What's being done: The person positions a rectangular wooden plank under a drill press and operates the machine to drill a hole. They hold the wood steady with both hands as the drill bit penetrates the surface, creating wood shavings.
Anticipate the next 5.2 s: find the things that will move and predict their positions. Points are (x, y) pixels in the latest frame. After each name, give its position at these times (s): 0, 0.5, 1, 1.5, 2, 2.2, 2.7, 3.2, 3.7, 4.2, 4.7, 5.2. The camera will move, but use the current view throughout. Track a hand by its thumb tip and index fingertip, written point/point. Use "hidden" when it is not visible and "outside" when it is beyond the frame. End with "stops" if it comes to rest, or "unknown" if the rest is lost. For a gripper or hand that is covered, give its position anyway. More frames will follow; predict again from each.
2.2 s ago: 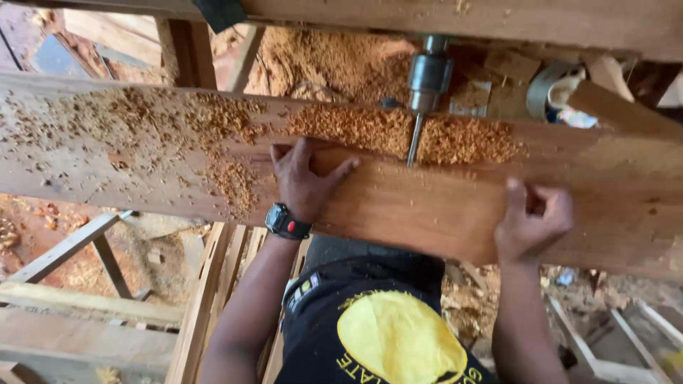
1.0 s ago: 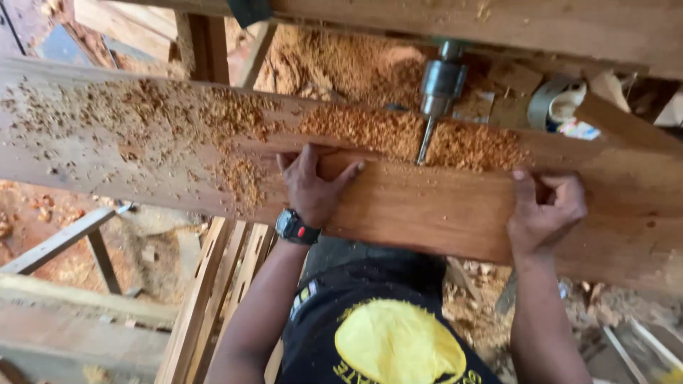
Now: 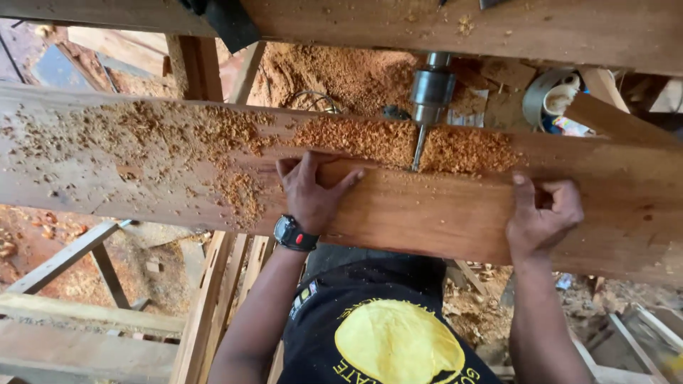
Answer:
short rectangular wooden plank: (416, 211) (368, 212) (409, 213) (419, 226) (429, 220) (430, 216) (431, 213) (433, 218) (435, 218) (432, 223) (435, 214) (432, 225)
left hand: (362, 176)/(326, 166) (302, 170)/(272, 161) (356, 174)/(317, 161) (373, 188)/(338, 180) (379, 182)/(338, 177) (379, 177)/(343, 170) (382, 184)/(343, 176) (383, 177)/(344, 175) (385, 178)/(349, 171) (385, 183)/(347, 180) (392, 177)/(351, 171) (386, 188)/(350, 183)
right hand: (518, 180)/(536, 198) (456, 165)/(474, 181) (534, 172)/(535, 200) (505, 207)/(536, 202) (519, 196)/(546, 191) (521, 191)/(549, 187) (522, 196)/(552, 193) (528, 190)/(556, 185) (530, 190)/(556, 188) (528, 198)/(554, 197) (538, 192)/(562, 195) (531, 199)/(556, 199)

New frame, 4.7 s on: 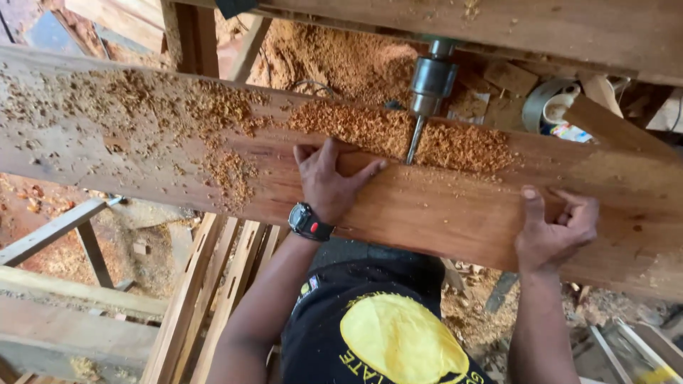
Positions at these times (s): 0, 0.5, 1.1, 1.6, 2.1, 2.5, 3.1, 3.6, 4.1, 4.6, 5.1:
left hand: (387, 166)/(345, 157) (380, 177)/(343, 170) (381, 169)/(344, 163) (380, 169)/(342, 166) (386, 165)/(346, 156) (378, 168)/(345, 163) (377, 161)/(345, 152) stops
right hand: (532, 191)/(556, 196) (524, 197)/(549, 200) (530, 191)/(555, 193) (531, 183)/(556, 187) (531, 190)/(555, 196) (533, 173)/(561, 177) (528, 179)/(554, 185) (523, 184)/(544, 193) stops

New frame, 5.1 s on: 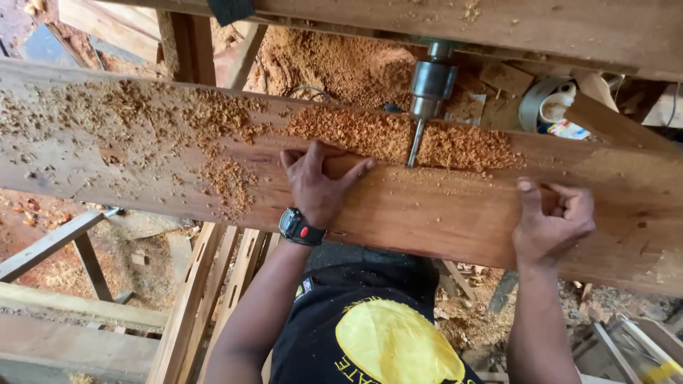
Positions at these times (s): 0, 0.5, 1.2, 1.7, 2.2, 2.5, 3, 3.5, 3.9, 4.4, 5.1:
short rectangular wooden plank: (418, 210) (415, 211) (414, 216) (415, 212) (418, 210) (403, 212) (359, 204) (407, 206) (427, 216) (396, 209) (358, 200)
left hand: (376, 165)/(339, 154) (369, 172)/(333, 169) (371, 165)/(335, 157) (377, 164)/(340, 152) (368, 165)/(329, 160) (352, 165)/(319, 161) (299, 153)/(269, 145) (348, 159)/(315, 151) (378, 163)/(336, 155) (350, 166)/(320, 154) (305, 148)/(272, 140)
right hand: (526, 184)/(549, 190) (519, 191)/(541, 197) (519, 191)/(540, 199) (521, 197)/(540, 209) (521, 181)/(541, 195) (509, 175)/(530, 186) (452, 163)/(475, 176) (510, 181)/(528, 183) (530, 194)/(552, 185) (499, 192)/(523, 184) (454, 186)/(476, 177)

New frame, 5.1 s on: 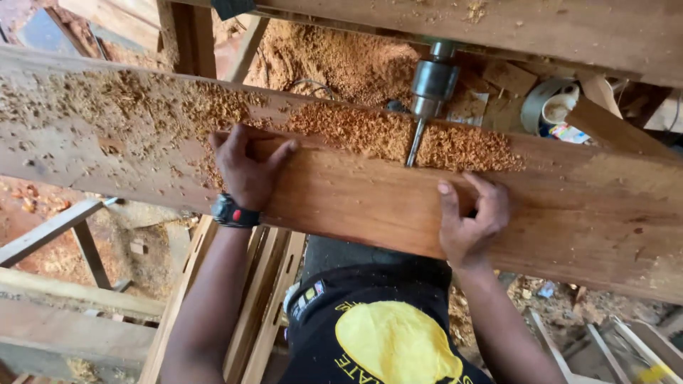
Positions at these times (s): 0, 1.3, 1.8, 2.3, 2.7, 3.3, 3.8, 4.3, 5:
short rectangular wooden plank: (351, 199) (357, 205) (351, 203) (432, 216) (419, 215) (356, 208) (414, 226) (429, 225) (432, 217)
left hand: (299, 148)/(267, 140) (302, 153)/(272, 147) (295, 142)/(267, 139) (368, 162)/(331, 169) (360, 164)/(329, 162) (291, 155)/(261, 149) (367, 177)/(334, 175) (366, 168)/(341, 177) (366, 158)/(343, 164)
right hand: (447, 187)/(469, 178) (454, 183)/(474, 179) (446, 181)/(463, 176) (536, 195)/(549, 186) (525, 193)/(538, 186) (450, 186)/(466, 180) (526, 214)/(540, 206) (539, 212)/(554, 207) (546, 198)/(557, 193)

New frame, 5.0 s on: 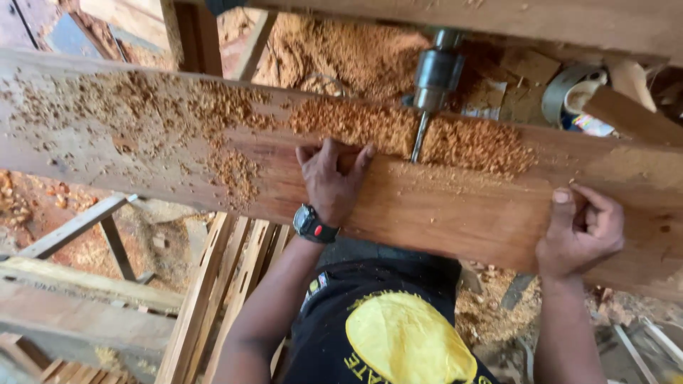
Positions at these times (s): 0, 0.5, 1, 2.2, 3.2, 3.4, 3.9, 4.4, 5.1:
short rectangular wooden plank: (441, 210) (448, 208) (389, 203) (358, 199) (448, 208) (403, 203) (354, 197) (446, 206) (368, 197)
left hand: (374, 149)/(350, 154) (378, 150)/(355, 158) (322, 137)/(301, 147) (287, 125)/(267, 128) (376, 146)/(352, 155) (337, 142)/(316, 150) (284, 120)/(264, 128) (370, 145)/(350, 152) (298, 131)/(277, 141)
right hand: (563, 192)/(576, 187) (572, 187)/(586, 183) (503, 184)/(520, 180) (467, 173)/(478, 173) (570, 186)/(580, 184) (523, 181)/(534, 180) (466, 167)/(476, 168) (566, 180)/(573, 183) (488, 173)/(496, 172)

